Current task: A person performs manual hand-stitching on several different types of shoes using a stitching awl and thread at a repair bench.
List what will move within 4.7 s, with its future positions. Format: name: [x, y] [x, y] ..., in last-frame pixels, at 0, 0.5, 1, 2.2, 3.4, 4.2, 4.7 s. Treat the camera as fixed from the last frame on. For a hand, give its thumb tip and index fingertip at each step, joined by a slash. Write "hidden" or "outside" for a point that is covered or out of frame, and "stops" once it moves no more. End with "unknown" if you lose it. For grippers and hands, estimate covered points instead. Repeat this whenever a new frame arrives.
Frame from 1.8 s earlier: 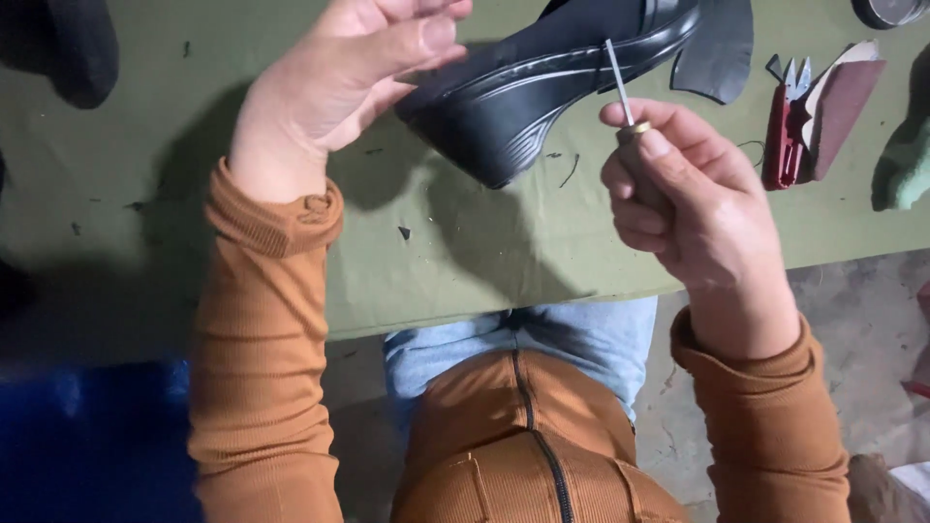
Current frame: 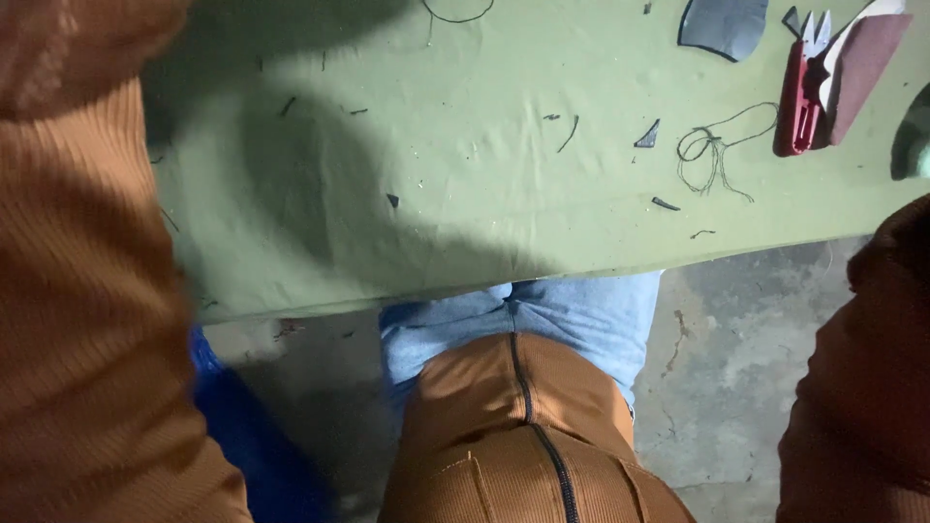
dark loafer with gold buckle: hidden hidden [625, 9] [584, 82] [575, 47] [575, 19] [571, 22]
stitching awl with wooden handle: hidden hidden [648, 110] [585, 205] [577, 184] [566, 145] [573, 209]

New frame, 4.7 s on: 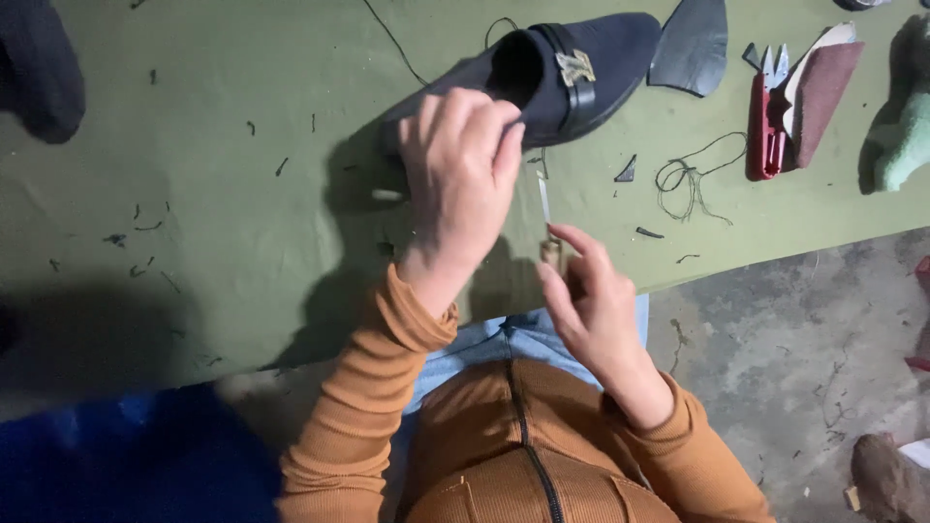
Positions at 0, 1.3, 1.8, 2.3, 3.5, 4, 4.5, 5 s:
dark loafer with gold buckle: [530, 84] [572, 194] [569, 189] [610, 159] [656, 151] [630, 140] [622, 134] [616, 140]
stitching awl with wooden handle: [551, 247] [665, 170] [685, 121] [734, 77] [764, 80] [721, 52] [722, 42] [724, 42]
long black thread: [404, 58] [404, 58] [404, 58] [404, 58] [503, 195] [474, 204] [443, 215] [595, 151]
left hand: [517, 127]/[515, 122] [519, 154]/[580, 123] [507, 169]/[531, 128] [550, 188]/[572, 117] [462, 229]/[473, 204] [582, 195]/[577, 156] [594, 160]/[587, 158] [574, 158]/[564, 169]
right hand: [549, 265]/[558, 228] [613, 213]/[617, 165] [618, 164]/[645, 119] [653, 128]/[670, 92] [679, 116]/[724, 84] [653, 102]/[696, 62] [648, 98]/[688, 55] [641, 91]/[688, 55]

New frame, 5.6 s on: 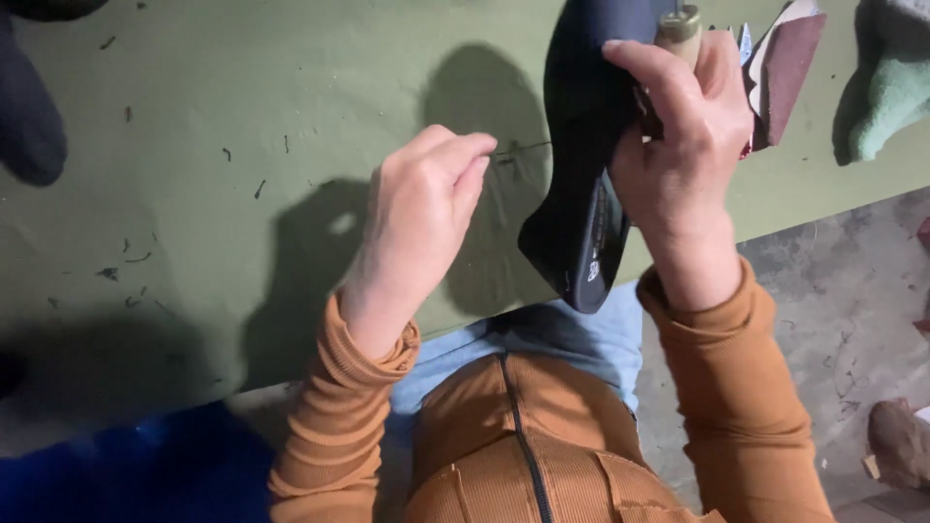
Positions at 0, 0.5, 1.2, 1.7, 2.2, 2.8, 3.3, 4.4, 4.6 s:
dark loafer with gold buckle: [589, 145] [548, 171] [558, 112] [571, 145] [580, 163] [579, 156] [574, 161] [588, 161] [588, 157]
stitching awl with wooden handle: [679, 26] [614, 39] [680, 63] [670, 155] [703, 244] [628, 253] [625, 251] [649, 188] [648, 188]
long black thread: [520, 147] [464, 97] [369, 50] [394, 131] stops
left hand: [474, 151]/[489, 139] [404, 64]/[412, 75] [286, 23]/[307, 39] [499, 195]/[500, 157] [550, 219]/[561, 208] [547, 212]/[559, 211] [547, 212]/[558, 213] [561, 174]/[565, 178] [553, 174]/[561, 176]
right hand: [663, 95]/[623, 48] [616, 112]/[624, 102] [580, 129]/[632, 129] [584, 194]/[629, 187] [638, 277]/[652, 249] [636, 285]/[641, 240] [637, 281]/[634, 238] [626, 210]/[657, 165] [625, 210]/[657, 164]

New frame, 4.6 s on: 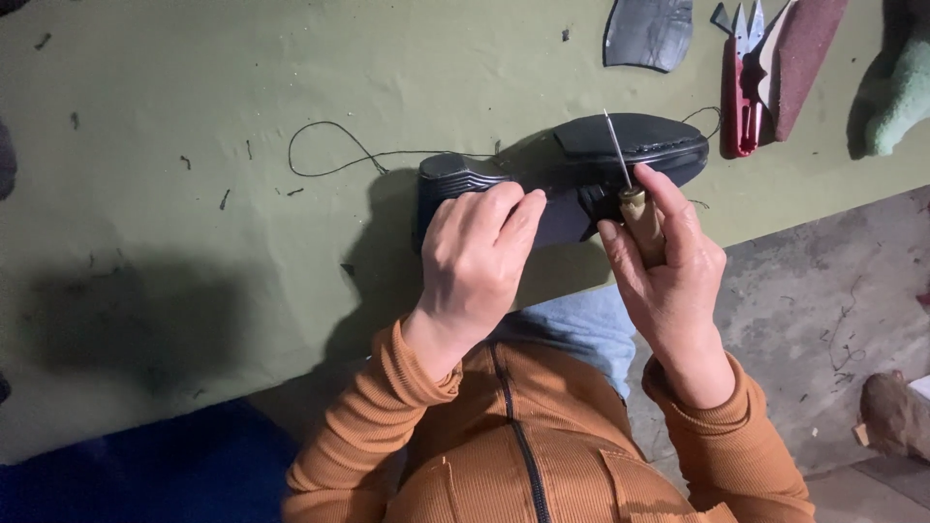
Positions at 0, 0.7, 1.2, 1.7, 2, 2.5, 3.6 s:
dark loafer with gold buckle: [564, 177] [558, 183] [556, 186] [548, 185] [551, 184] [542, 140] [485, 89]
stitching awl with wooden handle: [634, 199] [631, 199] [631, 197] [633, 192] [632, 192] [614, 106] [334, 219]
long black thread: [360, 155] [364, 158] [369, 168] [243, 205] [217, 199] [192, 149] hidden
left hand: [526, 193]/[535, 195] [451, 232]/[464, 229] [313, 272]/[317, 270] [158, 262]/[148, 253] [134, 248]/[132, 236] [69, 201]/[53, 177] [244, 338]/[267, 300]
right hand: [609, 221]/[644, 174] [609, 220]/[643, 176] [610, 218]/[645, 175] [608, 213]/[641, 169] [608, 212]/[642, 169] [594, 133]/[618, 97] [288, 295]/[254, 212]

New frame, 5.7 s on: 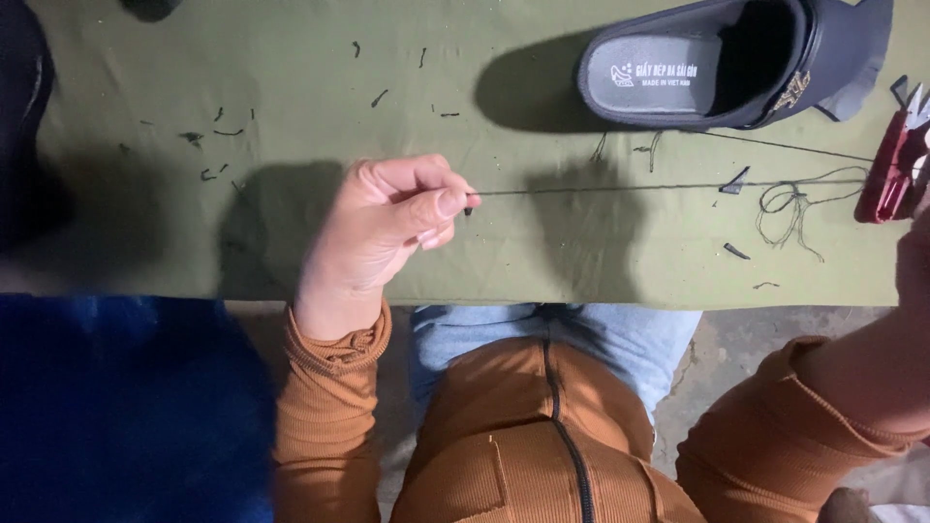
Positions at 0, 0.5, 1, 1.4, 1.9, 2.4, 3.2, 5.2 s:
stitching awl with wooden handle: hidden hidden hidden hidden [836, 118] outside outside hidden
long black thread: [639, 187] [696, 181] [763, 173] [674, 146] [670, 182] [676, 161] [629, 116] [637, 126]
left hand: [465, 201]/[472, 200] [493, 190]/[498, 179] [705, 243]/[759, 161] [572, 177]/[609, 182] [625, 169]/[653, 109] [548, 174]/[580, 172] [471, 158]/[509, 147] [464, 162]/[469, 161]

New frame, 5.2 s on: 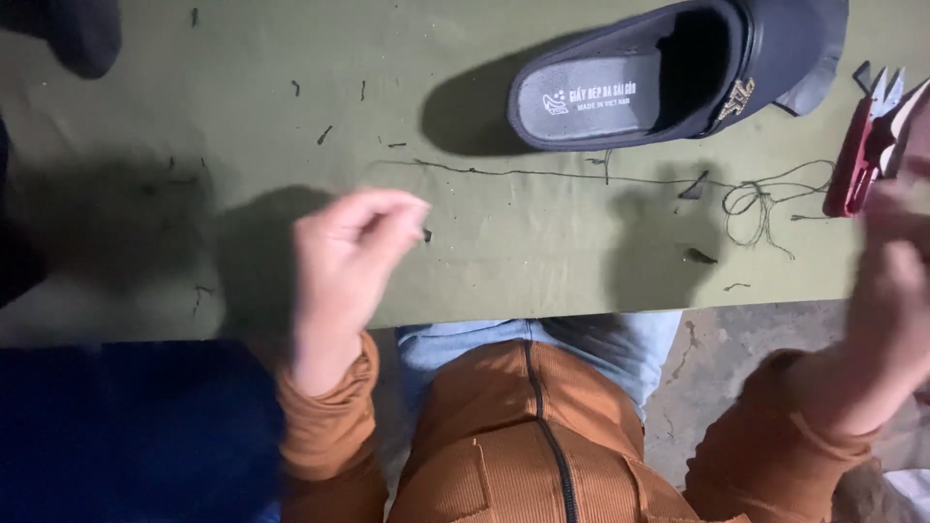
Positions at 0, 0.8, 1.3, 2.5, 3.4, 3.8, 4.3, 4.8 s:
dark loafer with gold buckle: [676, 70] [676, 70] [683, 72] [681, 107] [679, 120] stops
stitching awl with wooden handle: hidden [719, 226] [734, 234] [590, 189] [583, 222] [578, 209] [577, 197] [580, 206]
long black thread: [567, 176] [624, 210] [671, 201] stops
left hand: [410, 208]/[416, 206] [503, 192]/[508, 198] [549, 117]/[534, 60] [543, 124]/[546, 114] [532, 150]/[540, 152] [532, 159]/[532, 155] [531, 163]/[525, 153] [522, 163]/[522, 159]
right hand: [865, 193]/[857, 215] [687, 229]/[728, 256] [688, 240]/[712, 202] [593, 231]/[593, 179] [593, 262]/[586, 209] [591, 257]/[580, 205] [605, 242]/[586, 196] [608, 249]/[590, 208]

